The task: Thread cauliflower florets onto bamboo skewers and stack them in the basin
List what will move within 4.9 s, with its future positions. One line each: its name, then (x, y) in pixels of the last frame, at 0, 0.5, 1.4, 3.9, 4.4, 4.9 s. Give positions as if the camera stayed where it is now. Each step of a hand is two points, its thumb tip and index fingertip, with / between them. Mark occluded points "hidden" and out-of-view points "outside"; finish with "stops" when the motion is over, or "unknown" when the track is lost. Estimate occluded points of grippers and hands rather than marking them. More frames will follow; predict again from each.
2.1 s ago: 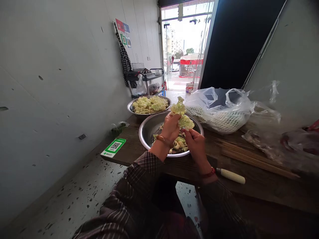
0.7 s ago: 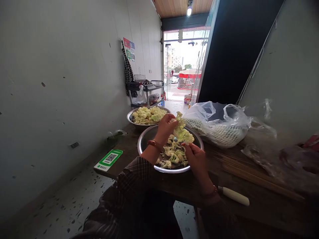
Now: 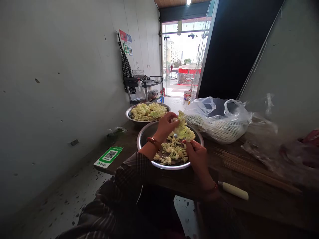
skewer loaded with cauliflower: (183, 129) (176, 131) (156, 115) hidden hidden hidden
left hand: (179, 123)/(177, 119) (172, 120)/(169, 117) (167, 157)/(168, 153) (165, 154)/(167, 150) (165, 153)/(167, 148) (168, 152)/(170, 149)
right hand: (185, 141)/(182, 145) (179, 143)/(177, 148) (164, 121)/(164, 121) unknown

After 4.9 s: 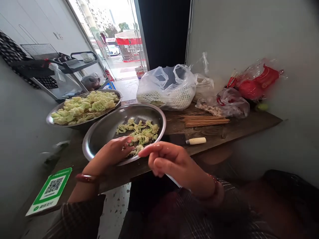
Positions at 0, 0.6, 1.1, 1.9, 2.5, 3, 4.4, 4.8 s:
bamboo skewer: hidden hidden hidden hidden hidden (145, 148) (159, 152) (152, 132)
large cauliflower floret: hidden hidden hidden hidden hidden hidden (127, 128) (122, 106)
left hand: (132, 145)/(134, 141) (125, 144)/(128, 137) (114, 143)/(116, 138) (115, 143)/(118, 138) (116, 144)/(119, 139) (117, 144)/(119, 138) (122, 128)/(122, 129) (119, 108)/(117, 109)
right hand: (151, 165)/(136, 159) (176, 118)/(174, 117) (175, 119)/(176, 120) (178, 121)/(179, 122) (173, 106)/(172, 104) (123, 130)/(128, 125) (133, 125)/(133, 126) (129, 116)/(126, 116)

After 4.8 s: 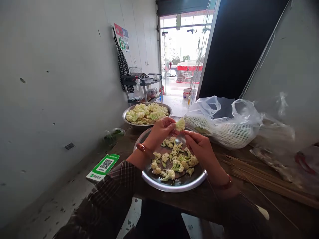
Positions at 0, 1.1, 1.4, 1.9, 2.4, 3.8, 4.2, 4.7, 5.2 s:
bamboo skewer: (200, 163) (201, 168) (201, 169) (201, 168) (203, 169) (201, 163) (201, 164) (203, 166) (202, 168)
large cauliflower floret: (180, 124) (178, 129) (180, 131) (181, 132) (184, 134) (180, 133) (182, 134) (186, 137) (184, 134)
left hand: (178, 126)/(175, 125) (178, 131)/(176, 129) (181, 132)/(179, 131) (182, 133)/(179, 130) (186, 135)/(183, 133) (181, 134)/(175, 144) (185, 137)/(177, 145) (187, 138)/(181, 147) (183, 130)/(179, 140)
right hand: (184, 137)/(179, 134) (185, 145)/(181, 142) (186, 145)/(181, 139) (185, 144)/(181, 140) (187, 144)/(182, 143) (188, 146)/(184, 144) (188, 147)/(184, 145) (186, 145)/(194, 156) (186, 146)/(183, 148)

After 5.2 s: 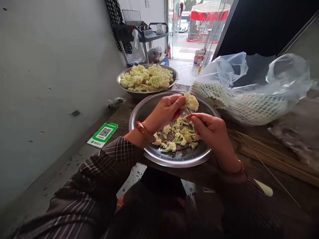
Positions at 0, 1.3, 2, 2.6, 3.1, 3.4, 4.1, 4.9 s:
bamboo skewer: (208, 145) (229, 149) (225, 150) (227, 149) (215, 146) (221, 157) (232, 198) (227, 150)
large cauliflower floret: (190, 102) (215, 99) (196, 109) (209, 101) (199, 102) (207, 100) (215, 99) (200, 117)
small green-stemmed cauliflower floret: hidden hidden (183, 94) (185, 106) (183, 116) hidden hidden (168, 125)
left hand: (190, 95)/(183, 111) (190, 130)/(188, 130) (184, 100)/(184, 98) (190, 111)/(188, 108) (188, 118)/(191, 119) (194, 118)/(195, 120) (200, 118)/(211, 115) (173, 123)/(170, 120)
right hand: (191, 118)/(186, 120) (211, 103)/(203, 111) (193, 115)/(191, 125) (203, 108)/(200, 115) (194, 110)/(201, 122) (200, 105)/(204, 119) (208, 96)/(211, 120) (198, 127)/(201, 136)

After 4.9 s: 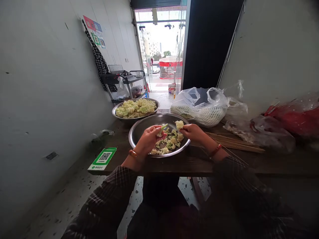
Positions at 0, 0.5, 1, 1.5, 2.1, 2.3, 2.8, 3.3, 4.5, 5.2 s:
bamboo skewer: (194, 135) (182, 145) (182, 145) (182, 145) (182, 145) (182, 145) (182, 145) (182, 145) (183, 147) (177, 133)
large cauliflower floret: (179, 125) (173, 137) (173, 137) (173, 137) hidden hidden hidden hidden (169, 137) (167, 126)
small green-stemmed cauliflower floret: (161, 130) (163, 133) (164, 130) (162, 131) (160, 131) (161, 131) (163, 131) (164, 131) (158, 128) (158, 119)
cleaver with cream handle: (213, 148) (213, 148) (208, 155) (201, 132) (162, 128) (163, 127) (165, 111) (205, 127) hidden (221, 153)
left hand: (164, 127)/(162, 128) (166, 131)/(164, 130) (166, 131)/(164, 131) (164, 132)/(164, 133) (162, 132)/(164, 136) (163, 131)/(164, 137) (168, 131)/(167, 133) (166, 133)/(167, 130) (160, 128)/(159, 124) (161, 118)/(157, 119)
right hand: (180, 131)/(183, 137) (201, 132)/(199, 133) (218, 161)/(212, 155) (200, 135)/(200, 139) (168, 136)/(160, 131) (166, 132)/(161, 130) (168, 117)/(167, 120) (206, 130)/(209, 134) (177, 139)/(174, 140) (172, 130)/(171, 133)

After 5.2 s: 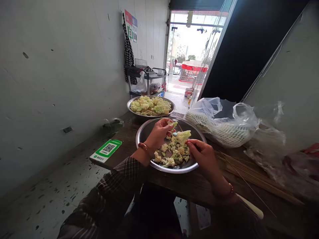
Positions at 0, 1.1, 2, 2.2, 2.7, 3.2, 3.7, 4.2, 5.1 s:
bamboo skewer: (196, 152) (200, 142) (202, 142) (201, 142) (203, 141) (201, 141) (198, 144) stops
left hand: (177, 124)/(172, 124) (176, 125)/(173, 125) (177, 126)/(173, 125) (176, 125)/(173, 125) (176, 125)/(172, 125) (177, 125)/(173, 124) (178, 131)/(178, 125) (177, 124)/(172, 127) (177, 126)/(172, 127)
right hand: (187, 143)/(184, 145) (186, 143)/(192, 153) (186, 140)/(182, 147) (187, 140)/(183, 147) (188, 140)/(186, 146) (187, 142)/(187, 146) (186, 144)/(184, 148) (185, 146)/(184, 151) (187, 144)/(185, 148)

